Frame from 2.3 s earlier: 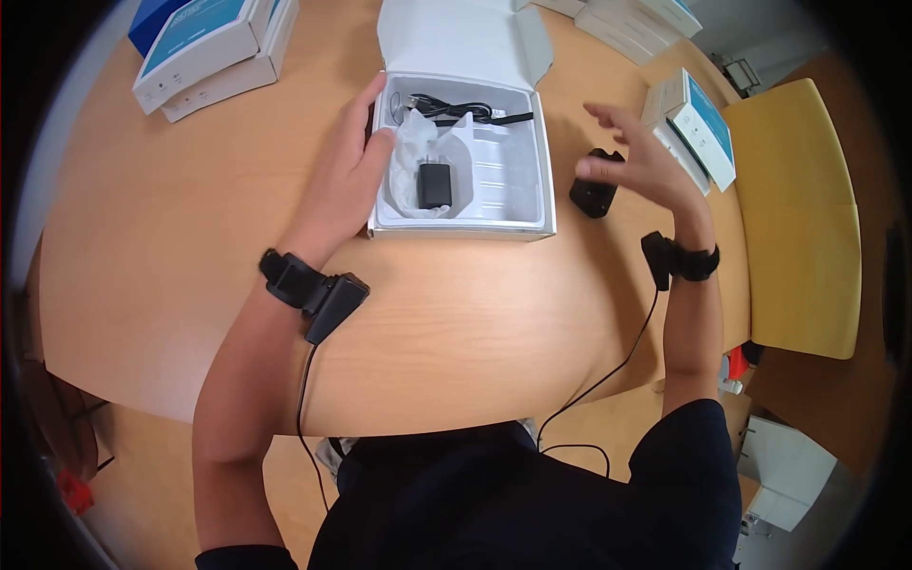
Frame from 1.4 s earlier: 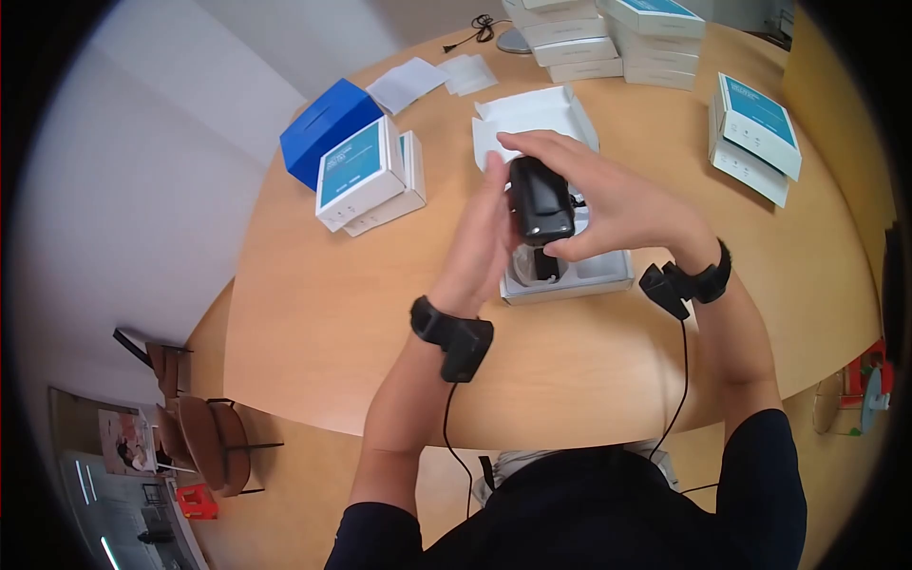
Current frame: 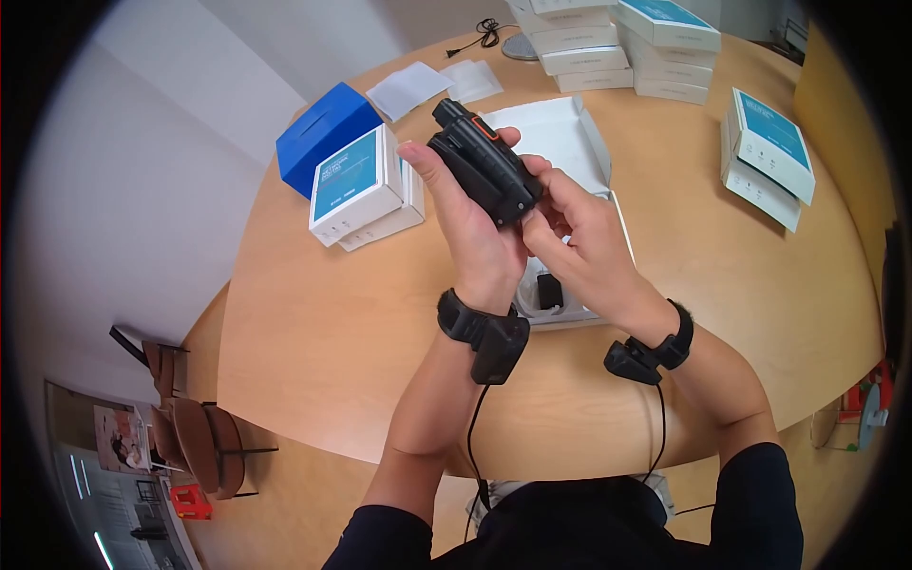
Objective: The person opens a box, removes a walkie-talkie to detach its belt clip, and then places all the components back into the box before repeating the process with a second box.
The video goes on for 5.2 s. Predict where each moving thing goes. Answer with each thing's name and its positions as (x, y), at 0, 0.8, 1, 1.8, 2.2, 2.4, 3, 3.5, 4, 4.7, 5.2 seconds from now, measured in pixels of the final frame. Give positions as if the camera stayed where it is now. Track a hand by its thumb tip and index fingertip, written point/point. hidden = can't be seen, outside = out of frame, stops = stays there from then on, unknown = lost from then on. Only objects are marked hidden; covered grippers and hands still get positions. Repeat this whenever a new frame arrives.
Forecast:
black walkie-talkie body: (489, 157) (489, 164) (484, 158) (432, 146) (470, 116) (488, 110) (503, 117) (487, 125) (486, 123) (495, 119) (500, 120)
black battery back with belt clip: (473, 174) (476, 179) (474, 172) (550, 194) (559, 141) (553, 153) (554, 151) (567, 154) (558, 150) (554, 156) (547, 159)
left hand: (390, 156)/(482, 130) (408, 144)/(478, 138) (408, 138)/(473, 132) (396, 141)/(429, 118) (428, 125)/(466, 87) (488, 135)/(482, 86) (544, 146)/(503, 103) (445, 131)/(488, 109) (452, 129)/(491, 119) (467, 132)/(503, 119) (468, 133)/(513, 117)
right hand: (531, 214)/(523, 180) (531, 217)/(516, 195) (530, 216)/(520, 186) (549, 230)/(542, 176) (543, 189)/(548, 119) (534, 201)/(547, 134) (536, 207)/(542, 129) (549, 200)/(550, 128) (541, 191)/(535, 109) (526, 211)/(531, 117) (532, 224)/(522, 124)

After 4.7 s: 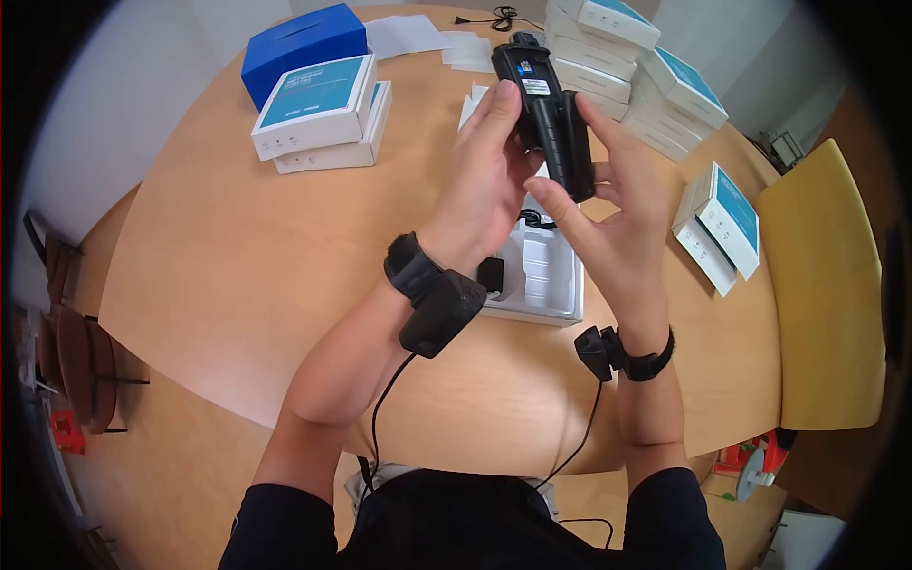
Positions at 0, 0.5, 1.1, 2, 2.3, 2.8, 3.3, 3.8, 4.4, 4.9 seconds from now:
black walkie-talkie body: (529, 88) (533, 91) (548, 106) (520, 95) (553, 102) (561, 115) (586, 125) (588, 125) (558, 104) (546, 89)
black battery back with belt clip: (569, 147) (560, 147) (559, 152) (593, 173) (568, 162) (567, 162) (590, 161) (593, 161) (578, 142) (604, 140)
left hand: (507, 85)/(543, 91) (508, 86)/(551, 95) (579, 124)/(562, 100) (494, 79)/(535, 84) (532, 97)/(561, 97) (599, 145)/(577, 104) (617, 163)/(599, 117) (620, 164)/(602, 117) (541, 104)/(576, 105) (540, 87)/(572, 105)
right hand: (534, 185)/(584, 102) (527, 201)/(571, 104) (530, 212)/(577, 102) (563, 240)/(604, 115) (538, 223)/(589, 107) (542, 215)/(600, 96) (547, 222)/(627, 78) (552, 219)/(626, 81) (554, 182)/(602, 95) (597, 186)/(610, 103)

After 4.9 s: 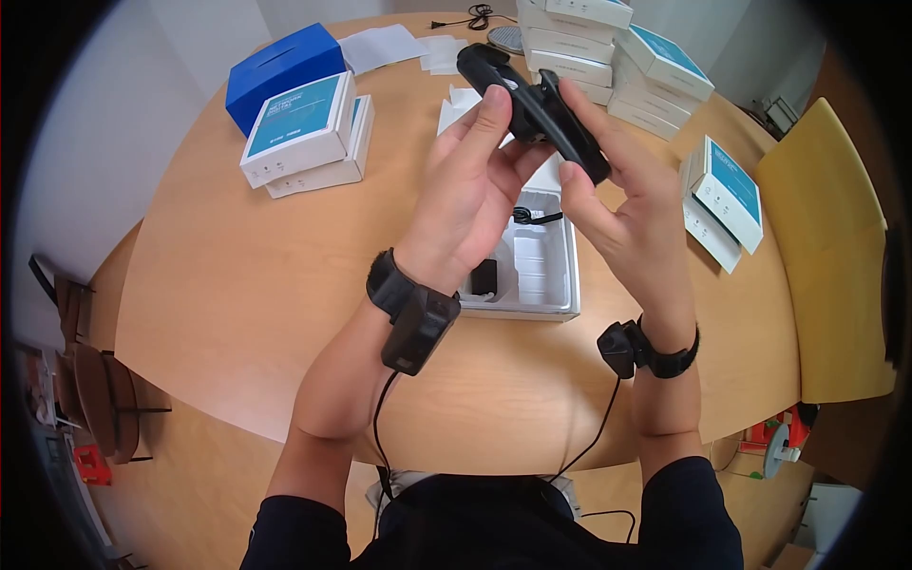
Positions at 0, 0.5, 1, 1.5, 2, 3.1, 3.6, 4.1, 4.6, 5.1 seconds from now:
black walkie-talkie body: (499, 85) (490, 88) (506, 82) (526, 102) (552, 125) (547, 132) (556, 151) (541, 242) (533, 265) (535, 268)
black battery back with belt clip: (566, 128) (601, 125) (560, 126) (536, 146) (562, 146) (554, 146) (574, 156) (555, 237) (546, 259) (544, 261)
left hand: (491, 85)/(530, 97) (443, 76)/(504, 80) (491, 91)/(542, 93) (562, 111)/(552, 98) (589, 140)/(574, 118) (587, 132)/(562, 133) (498, 119)/(517, 133) (437, 223)/(429, 191) (438, 226)/(435, 186) (438, 227)/(436, 190)
right hand: (564, 176)/(566, 89) (635, 139)/(602, 90) (553, 171)/(567, 87) (539, 207)/(578, 73) (537, 205)/(588, 74) (539, 201)/(595, 81) (549, 205)/(590, 100) (543, 286)/(540, 203) (531, 308)/(521, 233) (539, 265)/(529, 221)

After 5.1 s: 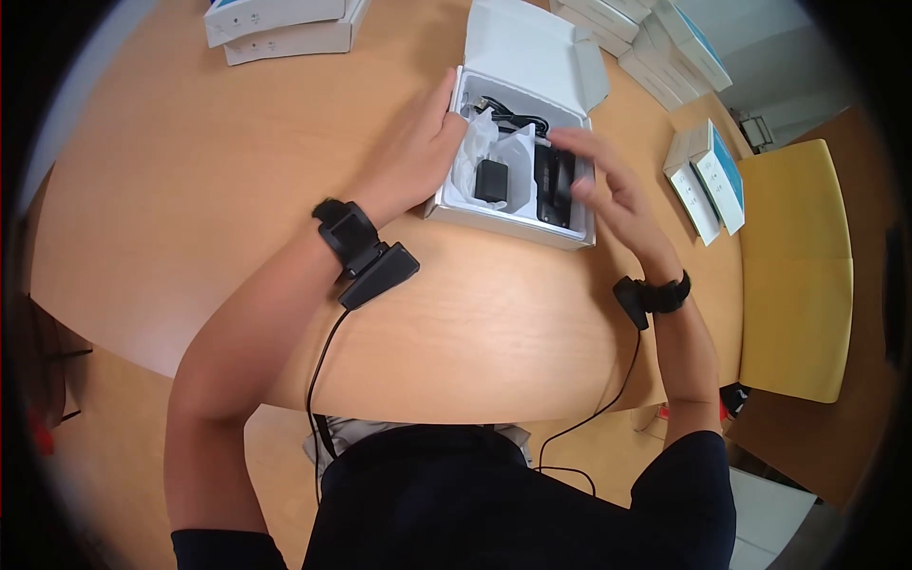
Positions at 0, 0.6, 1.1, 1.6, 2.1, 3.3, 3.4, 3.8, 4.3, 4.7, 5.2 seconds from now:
white and teal product box: (514, 161) (516, 162) (509, 162) (520, 164) (525, 162) (561, 167) (567, 163) (576, 125) (569, 112) (567, 110) (564, 119)
left hand: (454, 113)/(453, 74) (453, 112)/(451, 76) (455, 35)/(438, 21) (479, 59)/(481, 46) (466, 98)/(483, 70) (499, 201)/(552, 132) (511, 198)/(543, 122) (568, 121)/(526, 51) (570, 85)/(525, 17) (576, 87)/(533, 17) (547, 56)/(529, 21)
right hand: (571, 182)/(564, 133) (607, 80)/(573, 81) (626, 120)/(601, 99) (601, 148)/(597, 108) (610, 153)/(595, 116) (640, 162)/(591, 163) (663, 157)/(610, 152) (655, 158)/(652, 92) (712, 112)/(655, 74) (704, 100)/(653, 69) (684, 119)/(650, 83)

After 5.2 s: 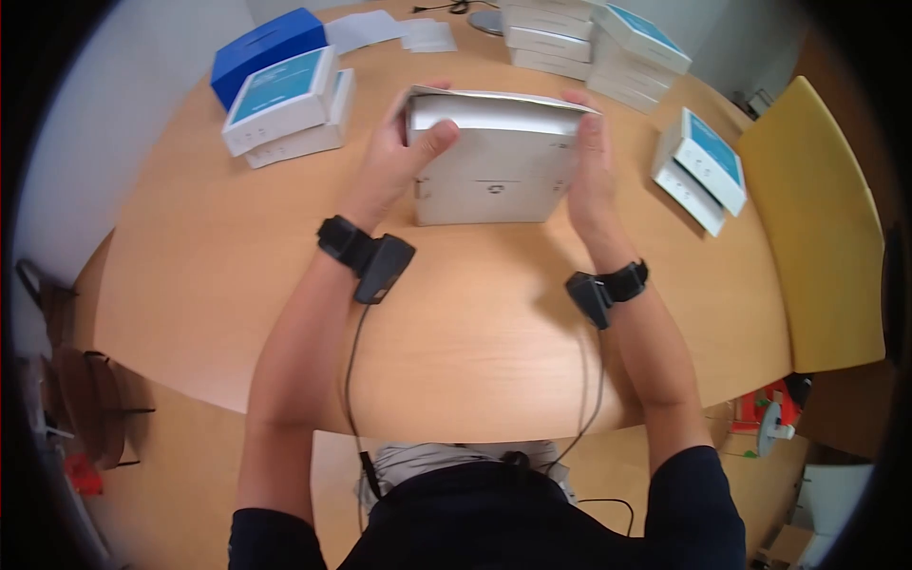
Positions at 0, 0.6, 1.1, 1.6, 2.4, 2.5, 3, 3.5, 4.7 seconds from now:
white and teal product box: (496, 158) (494, 158) (492, 158) (492, 158) (508, 146) (500, 159) (539, 137) (723, 126) (724, 148)
left hand: (443, 117)/(443, 89) (413, 66)/(453, 86) (414, 64)/(444, 74) (426, 109)/(442, 87) (406, 115)/(477, 161) (423, 124)/(484, 161) (485, 147)/(483, 137) (408, 161)/(404, 154) (338, 148)/(324, 126)
right hand: (590, 114)/(562, 96) (598, 116)/(562, 92) (598, 114)/(560, 90) (594, 111)/(560, 96) (604, 131)/(580, 115) (602, 149)/(577, 132) (621, 156)/(593, 160) (764, 156)/(747, 154) (667, 149)/(638, 176)

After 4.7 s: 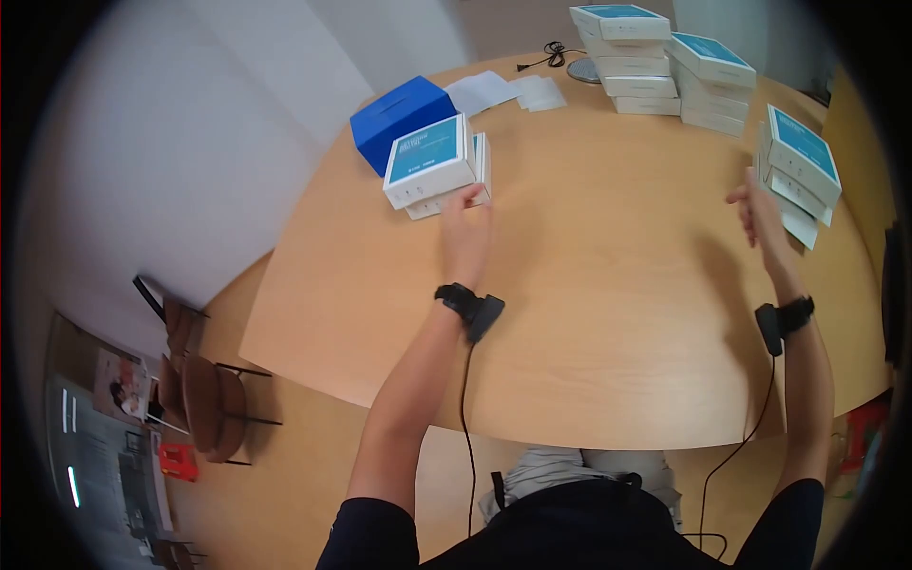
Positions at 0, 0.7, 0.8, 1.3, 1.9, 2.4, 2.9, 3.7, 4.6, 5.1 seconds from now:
white and teal product box: (429, 160) (435, 153) (436, 153) (469, 153) (623, 211) (645, 225) (636, 248) stops
small black power adapter: hidden hidden hidden hidden hidden (636, 248) (636, 248) (636, 248) (590, 249) (710, 201)
left hand: (490, 204)/(475, 186) (427, 199)/(421, 158) (427, 198)/(423, 159) (455, 192)/(458, 155) (600, 258)/(622, 221) (620, 217)/(636, 207) (584, 90)/(585, 61) (582, 219)/(561, 172) (578, 219)/(560, 176) (577, 219)/(560, 180)
right hand: (752, 172)/(736, 203) (719, 188)/(698, 217) (718, 188)/(698, 217) (718, 188)/(698, 217) (724, 188)/(700, 212) (707, 194)/(694, 211) (694, 209)/(682, 206) (692, 205)/(682, 210) (612, 258)/(602, 233) (716, 211)/(713, 188)

